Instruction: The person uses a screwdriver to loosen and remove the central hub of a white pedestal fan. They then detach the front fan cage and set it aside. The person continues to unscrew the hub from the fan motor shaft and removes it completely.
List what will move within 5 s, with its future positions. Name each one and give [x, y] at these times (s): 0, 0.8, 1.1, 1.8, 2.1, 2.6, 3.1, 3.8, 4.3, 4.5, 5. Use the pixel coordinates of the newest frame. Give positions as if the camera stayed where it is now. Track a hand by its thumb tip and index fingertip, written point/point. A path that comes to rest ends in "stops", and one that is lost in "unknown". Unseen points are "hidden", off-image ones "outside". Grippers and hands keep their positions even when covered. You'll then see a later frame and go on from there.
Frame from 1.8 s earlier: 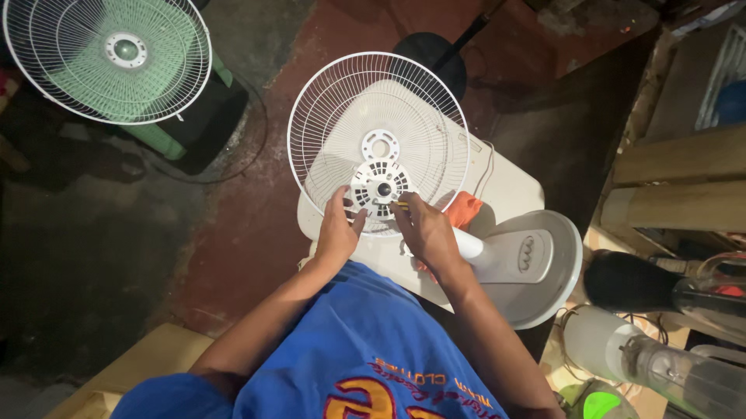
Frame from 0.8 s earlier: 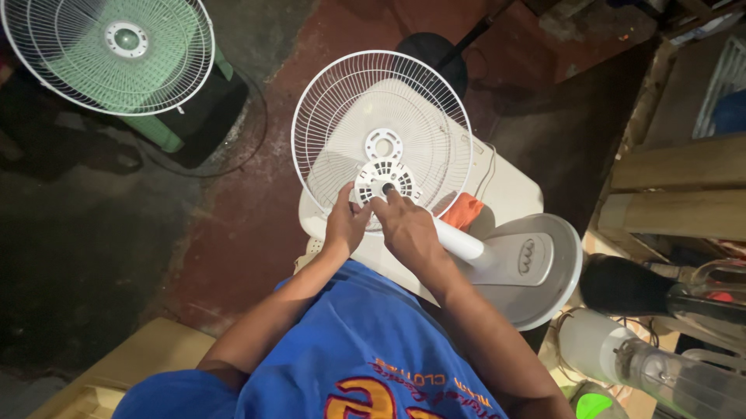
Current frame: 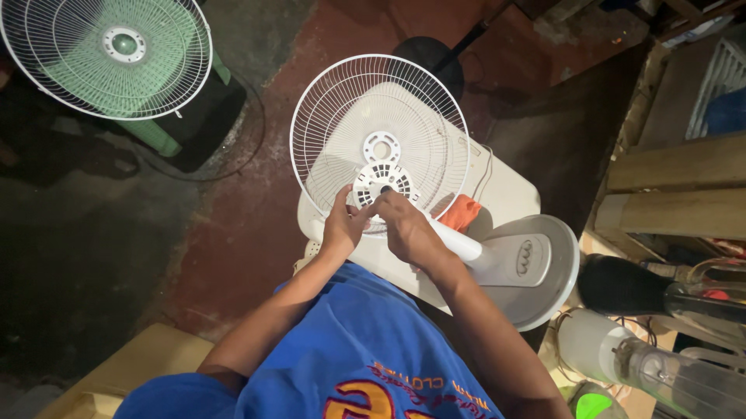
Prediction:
small black and yellow screwdriver: hidden hidden hidden hidden hidden hidden [403, 199] [415, 186] [415, 187] [409, 204] [404, 200]
left hand: [371, 210]/[352, 188] [363, 194]/[351, 180] [364, 190]/[350, 173] [360, 176]/[351, 167] [362, 175]/[353, 166] [365, 177]/[351, 167] [360, 175]/[354, 168] [354, 177]/[350, 168] [355, 178]/[350, 169] [358, 178]/[351, 170] [364, 191]/[351, 170]
right hand: [390, 221]/[370, 212] [392, 219]/[374, 202] [388, 219]/[373, 206] [388, 226]/[370, 217] [375, 219]/[373, 203] [384, 227]/[365, 221] [410, 203]/[410, 196] [422, 193]/[424, 186] [416, 190]/[415, 188] [405, 205]/[411, 199] [397, 198]/[408, 199]

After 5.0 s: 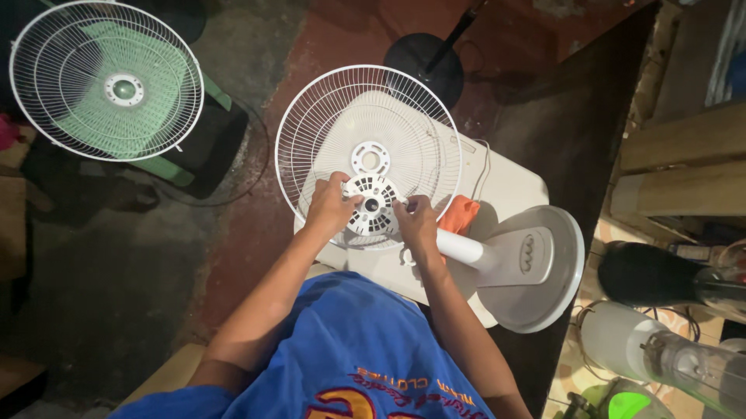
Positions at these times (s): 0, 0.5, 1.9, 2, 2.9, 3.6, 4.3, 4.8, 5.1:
small black and yellow screwdriver: [404, 204] [404, 193] [410, 196] [409, 204] [410, 195] [420, 180] [408, 212] [407, 212] [391, 206]
left hand: [361, 199]/[347, 180] [353, 196]/[346, 175] [337, 214]/[331, 206] [347, 223]/[343, 216] [361, 229]/[361, 215] [354, 228]/[354, 222] [362, 198]/[370, 192] [364, 189]/[368, 188] [361, 189]/[371, 186]
right hand: [396, 202]/[409, 202] [395, 196]/[406, 186] [404, 199]/[407, 189] [404, 207]/[404, 198] [408, 200]/[405, 197] [416, 189]/[415, 182] [407, 219]/[409, 209] [404, 218]/[405, 207] [393, 213]/[391, 204]

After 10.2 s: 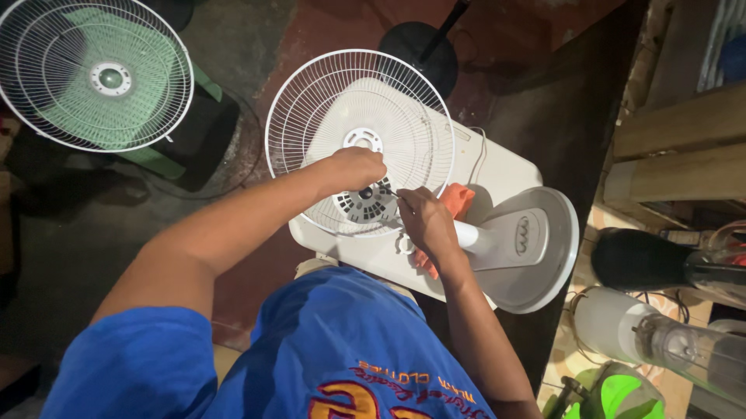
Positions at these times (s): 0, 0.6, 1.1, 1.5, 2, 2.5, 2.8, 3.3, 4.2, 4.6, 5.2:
small black and yellow screwdriver: [397, 196] [401, 192] [408, 195] [416, 209] [476, 242] [513, 235] [501, 258] [463, 260] [487, 248] [472, 212] [440, 221]
left hand: [361, 175]/[366, 176] [361, 174]/[360, 172] [379, 172]/[377, 166] [396, 176]/[397, 167] [455, 204]/[456, 195] [480, 214]/[476, 206] [450, 254]/[446, 254] [428, 242]/[427, 247] [464, 243]/[461, 239] [429, 183]/[427, 174] [398, 212]/[411, 198]
right hand: [400, 203]/[399, 193] [404, 201]/[403, 191] [418, 207]/[418, 195] [421, 223]/[425, 212] [480, 254]/[483, 243] [521, 247]/[520, 238] [503, 262]/[501, 252] [466, 262]/[462, 260] [494, 256]/[491, 249] [485, 223]/[482, 212] [447, 227]/[445, 226]

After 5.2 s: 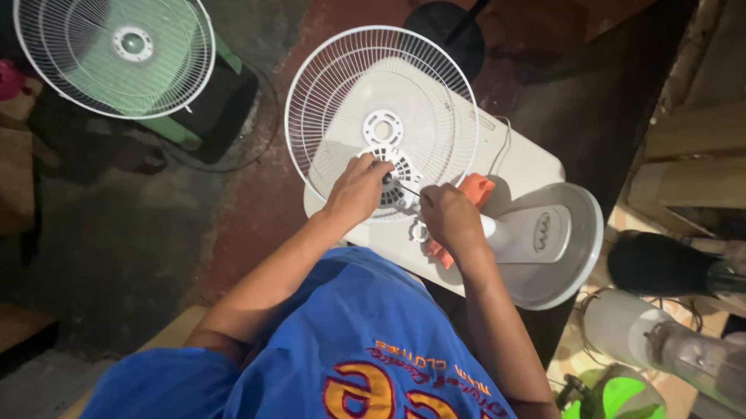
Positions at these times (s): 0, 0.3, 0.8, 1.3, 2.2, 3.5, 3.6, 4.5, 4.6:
small black and yellow screwdriver: [417, 194] [412, 192] [413, 190] [412, 193] hidden [408, 191] [408, 190] [437, 199] [436, 199]
left hand: [376, 181]/[391, 168] [389, 195]/[402, 177] [377, 189]/[402, 165] [381, 193]/[398, 172] [389, 193]/[397, 180] [391, 194]/[397, 180] [390, 196]/[398, 168] [399, 204]/[401, 194] [401, 202]/[403, 196]
right hand: [423, 201]/[423, 200] [416, 193]/[420, 198] [421, 195]/[423, 198] [419, 195]/[420, 200] [402, 192]/[387, 181] [418, 193]/[412, 187] [418, 194]/[413, 187] [446, 201]/[447, 195] [445, 202]/[445, 195]

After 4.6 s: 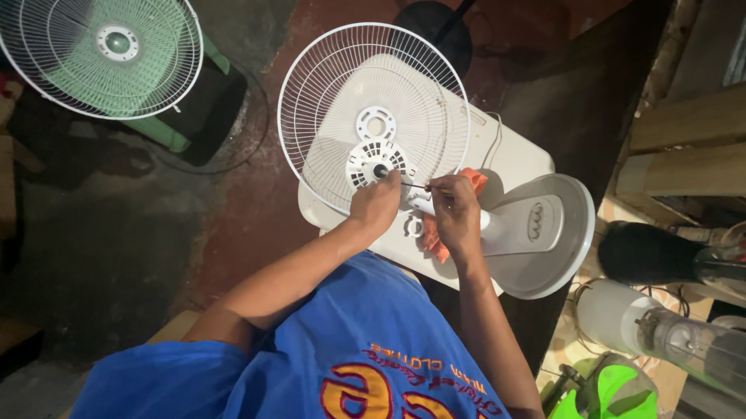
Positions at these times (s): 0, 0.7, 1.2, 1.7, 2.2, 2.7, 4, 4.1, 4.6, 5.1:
small black and yellow screwdriver: [424, 187] [389, 184] [388, 188] [389, 188] [389, 188] [390, 188] [384, 192] [384, 193] [386, 187] [393, 184]
left hand: [389, 192]/[390, 185] [372, 196]/[369, 183] [373, 195]/[371, 182] [374, 194]/[374, 183] [373, 197]/[377, 185] [378, 200]/[365, 184] [372, 195]/[350, 175] [371, 194]/[346, 172] [370, 196]/[361, 180] [371, 196]/[364, 182]
right hand: [434, 191]/[434, 184] [393, 188]/[394, 178] [391, 190]/[394, 182] [384, 192]/[394, 188] [395, 205]/[378, 187] [387, 191]/[396, 188] [399, 197]/[384, 190] [400, 198]/[386, 192] [401, 196]/[386, 186] [402, 190]/[394, 179]

